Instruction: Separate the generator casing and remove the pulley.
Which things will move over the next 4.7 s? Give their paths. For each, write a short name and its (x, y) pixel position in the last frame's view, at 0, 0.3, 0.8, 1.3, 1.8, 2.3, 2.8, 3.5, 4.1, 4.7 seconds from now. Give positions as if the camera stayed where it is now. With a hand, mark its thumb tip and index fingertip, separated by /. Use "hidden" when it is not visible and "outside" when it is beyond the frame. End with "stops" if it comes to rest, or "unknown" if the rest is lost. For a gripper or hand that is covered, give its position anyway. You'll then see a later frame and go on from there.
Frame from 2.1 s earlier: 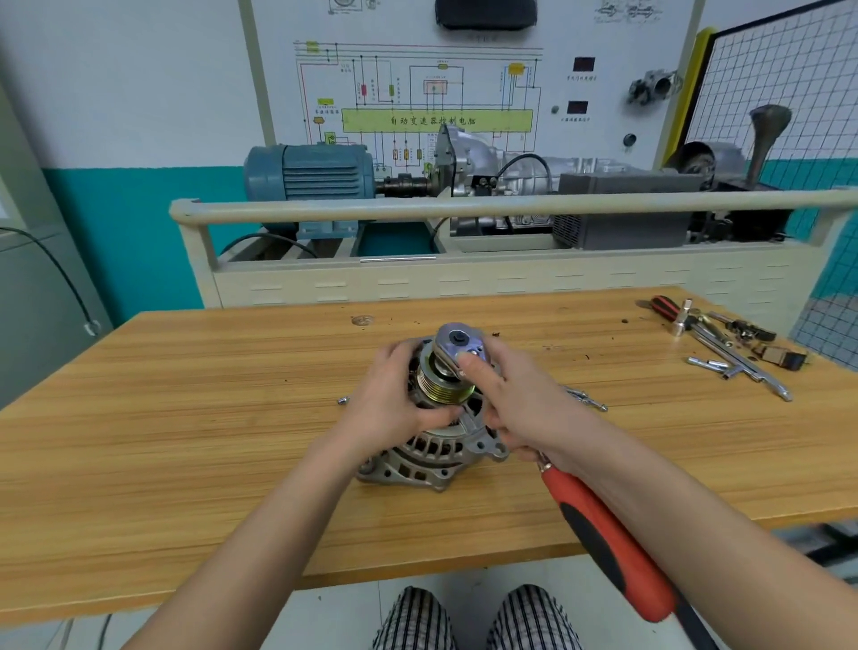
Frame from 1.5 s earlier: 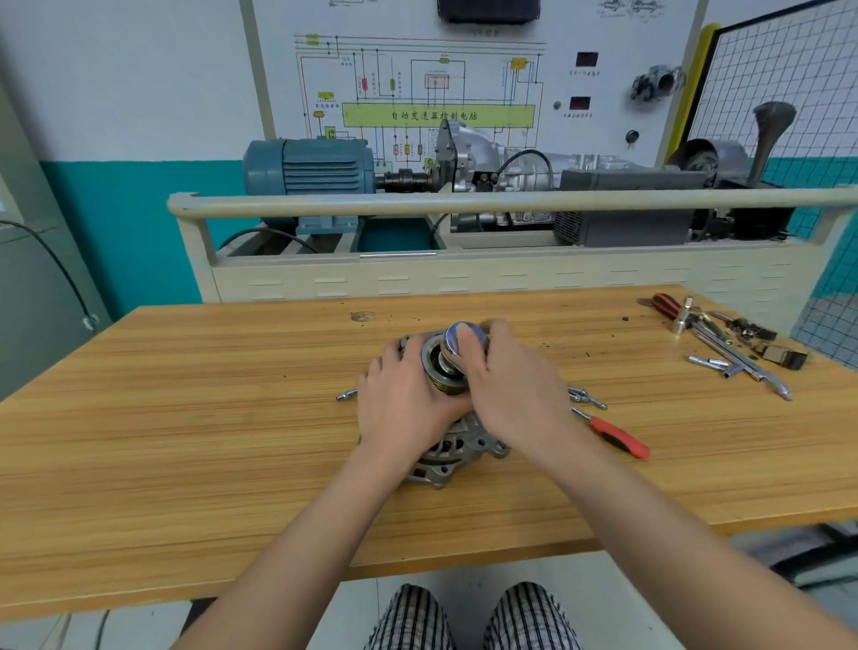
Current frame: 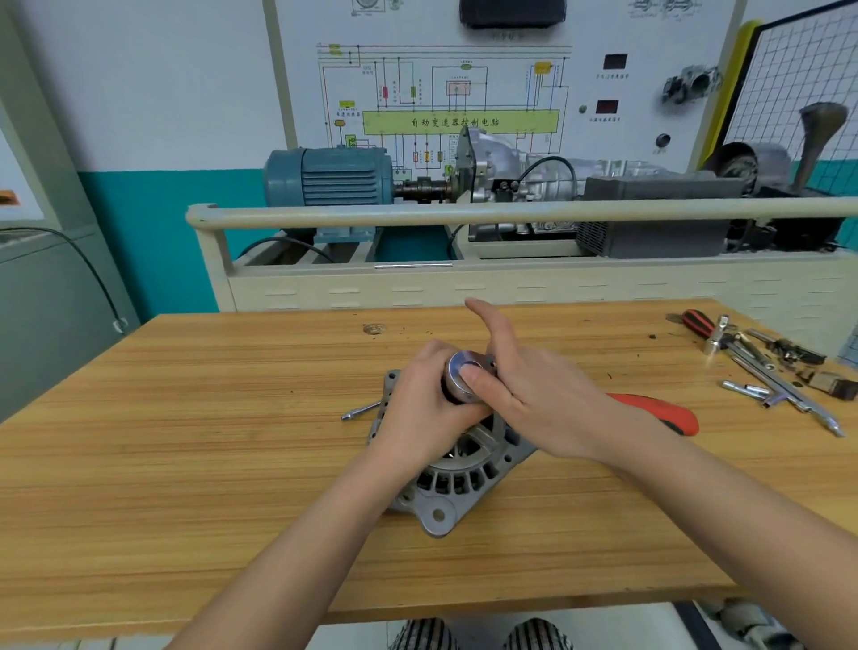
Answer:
large red-handled ratchet wrench: (603, 405) (585, 424) (569, 507) (557, 513) (559, 519) (548, 514) (573, 461) (577, 371) (519, 520) (546, 356)
brass-coloured grooved pulley: (453, 385) (452, 391) (450, 400) hidden hidden hidden (442, 400) (452, 406) (441, 402) (452, 407)
left hand: (490, 400)/(489, 380) (481, 398)/(489, 388) (498, 408)/(477, 379) (495, 405)/(494, 366) (493, 403)/(487, 365) (491, 408)/(481, 355) (488, 421)/(464, 374) (476, 402)/(484, 374) (476, 402)/(481, 382) (481, 400)/(483, 370)
right hand: (458, 369)/(456, 291) (544, 435)/(562, 444) (519, 496)/(547, 539) (509, 489)/(513, 514) (469, 398)/(487, 406) (490, 489)/(498, 453) (535, 458)/(528, 472) (549, 377)/(522, 365) (483, 486)/(486, 519) (533, 362)/(506, 343)

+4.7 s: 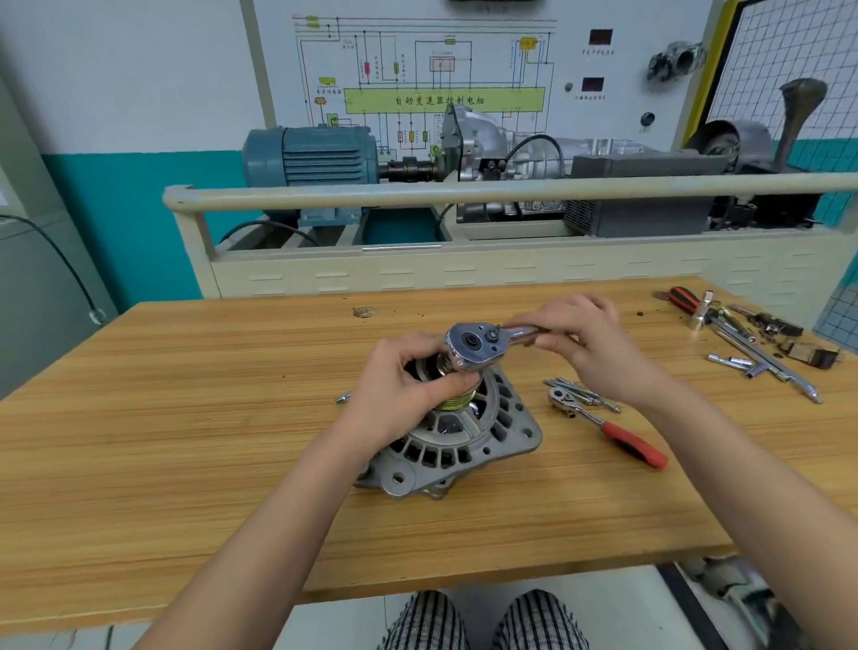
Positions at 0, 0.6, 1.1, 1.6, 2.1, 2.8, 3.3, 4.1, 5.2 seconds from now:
silver generator body: (445, 433) (448, 428) (446, 430) (429, 435) (395, 432) (441, 434) (433, 447) (432, 451) (430, 439)
large red-handled ratchet wrench: (543, 331) (496, 295) (384, 278) (316, 366) (418, 495) (581, 453) (552, 340) (513, 307) (448, 219)
brass-coloured grooved pulley: (450, 385) (449, 382) (442, 378) (446, 402) (455, 393) (466, 382) (448, 374) (438, 379) (443, 379)
left hand: (481, 376)/(482, 346) (477, 371)/(478, 343) (475, 380)/(457, 356) (355, 381)/(351, 361) (465, 306)/(484, 316) (480, 308)/(486, 339) (482, 399)/(437, 353) (471, 412)/(447, 364) (455, 414)/(453, 339)
right hand: (530, 338)/(503, 319) (444, 298)/(495, 272) (367, 295)/(378, 280) (328, 374)/(284, 346) (414, 466)/(376, 481) (488, 377)/(469, 308) (485, 373)/(435, 326) (425, 326)/(472, 282) (474, 313)/(464, 214)

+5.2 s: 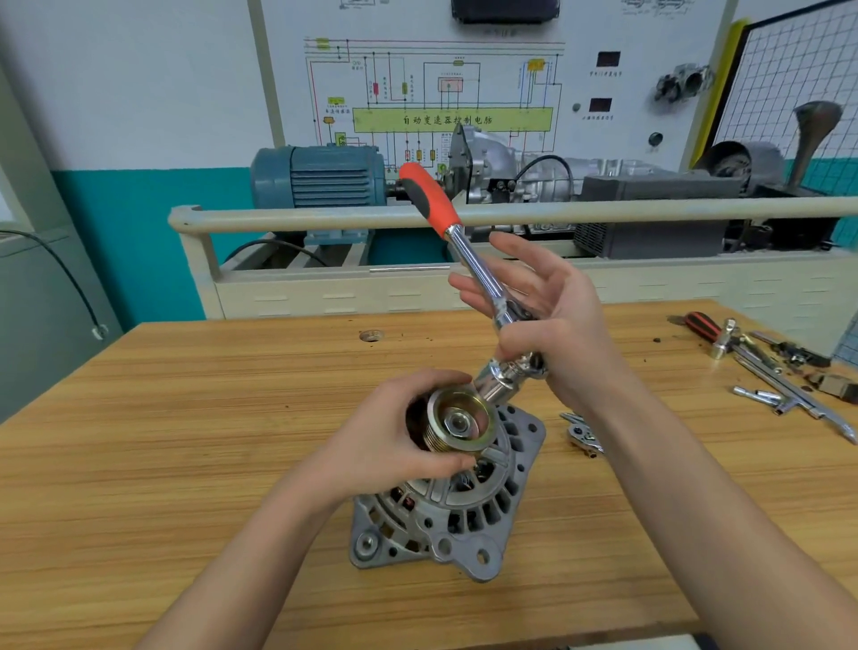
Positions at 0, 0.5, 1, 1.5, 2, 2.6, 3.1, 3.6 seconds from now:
silver generator body: (445, 489) (446, 500) (449, 505) (453, 506) (458, 501) (440, 511) (441, 513) (445, 504)
large red-handled ratchet wrench: (468, 255) (462, 305) (535, 347) (504, 330) (354, 336) (485, 587) (527, 582) (511, 408)
left hand: (474, 465)/(470, 379) (494, 462)/(469, 390) (502, 457)/(452, 400) (498, 453)/(452, 404) (494, 453)/(455, 413) (486, 451)/(453, 409) (484, 454)/(453, 427) (494, 446)/(464, 399)
right hand: (497, 358)/(484, 248) (427, 370)/(452, 291) (478, 350)/(485, 322) (451, 352)/(442, 331) (432, 416)/(373, 322) (476, 481)/(415, 484) (425, 381)/(477, 390) (456, 431)/(419, 372)

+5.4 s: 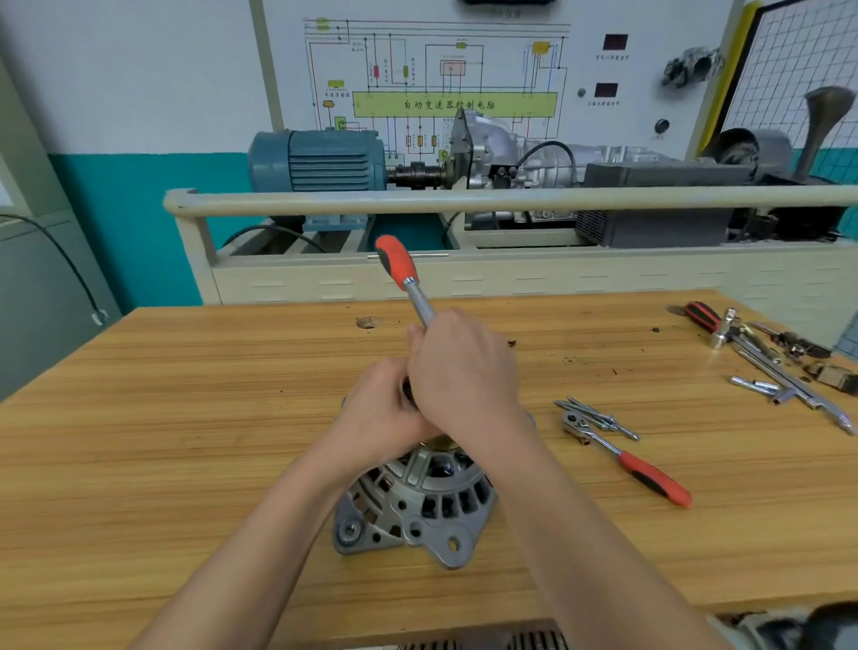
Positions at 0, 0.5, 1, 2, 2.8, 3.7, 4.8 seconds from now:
silver generator body: (422, 482) (419, 488) (416, 494) (426, 485) (423, 482) (415, 498) (422, 479)
large red-handled ratchet wrench: (420, 303) (298, 477) (467, 562) (560, 376) (502, 371) (477, 369) (580, 365)
brass-coloured grooved pulley: (418, 399) (421, 402) (423, 405) (440, 407) (439, 404) (427, 407) (437, 404)
right hand: (413, 312)/(426, 335) (374, 420)/(347, 426) (390, 424)/(379, 348) (471, 411)/(420, 355) (447, 389)/(426, 326) (426, 384)/(429, 315) (451, 332)/(451, 336)

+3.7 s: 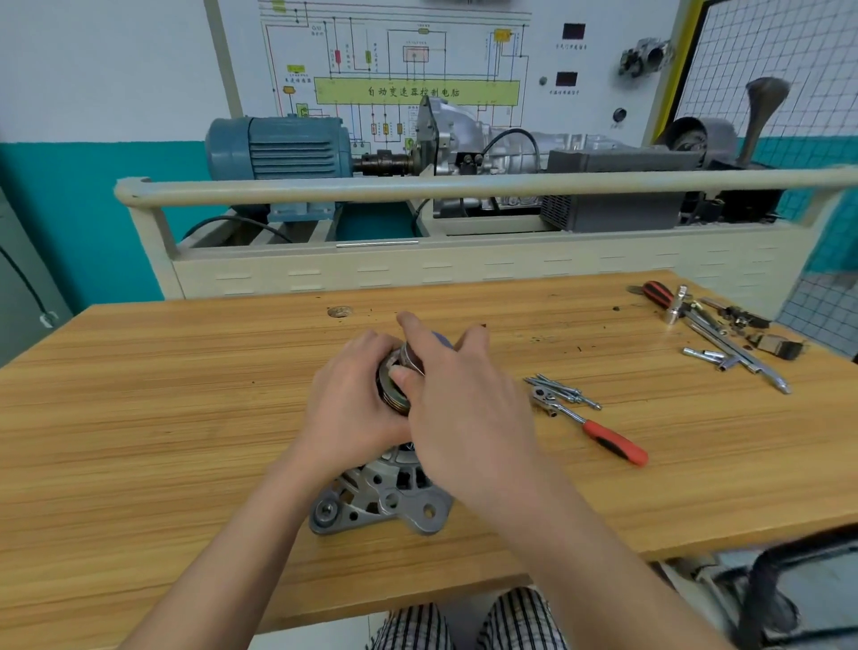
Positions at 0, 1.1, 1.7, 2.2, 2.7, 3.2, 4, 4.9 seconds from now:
silver generator body: (391, 469) (398, 452) (397, 450) (411, 443) (411, 443) (402, 445) (398, 455) (398, 453)
large red-handled ratchet wrench: (446, 344) (543, 336) (483, 306) (568, 306) (555, 413) (528, 430) (524, 422) (524, 422)
brass-coloured grooved pulley: (399, 382) (409, 380) (407, 381) (417, 396) (417, 396) (409, 380) stops
left hand: (419, 384)/(418, 371) (434, 425)/(433, 361) (451, 422)/(431, 353) (460, 366)/(438, 288) (519, 328)/(502, 292) (427, 441)/(441, 350) (435, 436)/(425, 372) (428, 431)/(423, 376)
right hand: (398, 360)/(398, 293) (420, 307)/(421, 313) (448, 298)/(446, 308) (538, 293)/(539, 302) (491, 274)/(493, 286) (457, 354)/(472, 346) (390, 395)/(385, 369) (400, 395)/(380, 376)

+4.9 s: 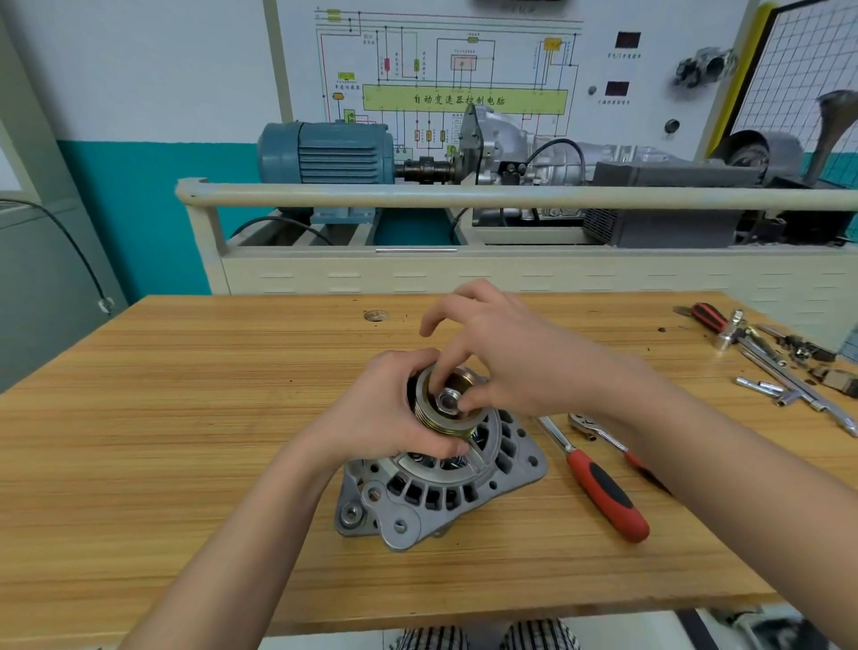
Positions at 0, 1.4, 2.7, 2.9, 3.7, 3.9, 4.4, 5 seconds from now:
silver hex nut: (449, 399) (449, 401) (449, 399) (449, 398) (451, 401) (447, 395) (550, 433) hidden
left hand: (467, 449)/(464, 392) (465, 448)/(463, 393) (466, 446)/(467, 392) (463, 446)/(461, 397) (462, 447)/(458, 399) (465, 446)/(465, 395) (481, 446)/(462, 366) (466, 444)/(461, 338)
right hand: (441, 410)/(422, 389) (441, 400)/(433, 374) (441, 399)/(439, 381) (438, 400)/(425, 397) (441, 398)/(428, 395) (438, 397)/(444, 394) (544, 446)/(539, 430) (479, 358)/(475, 333)

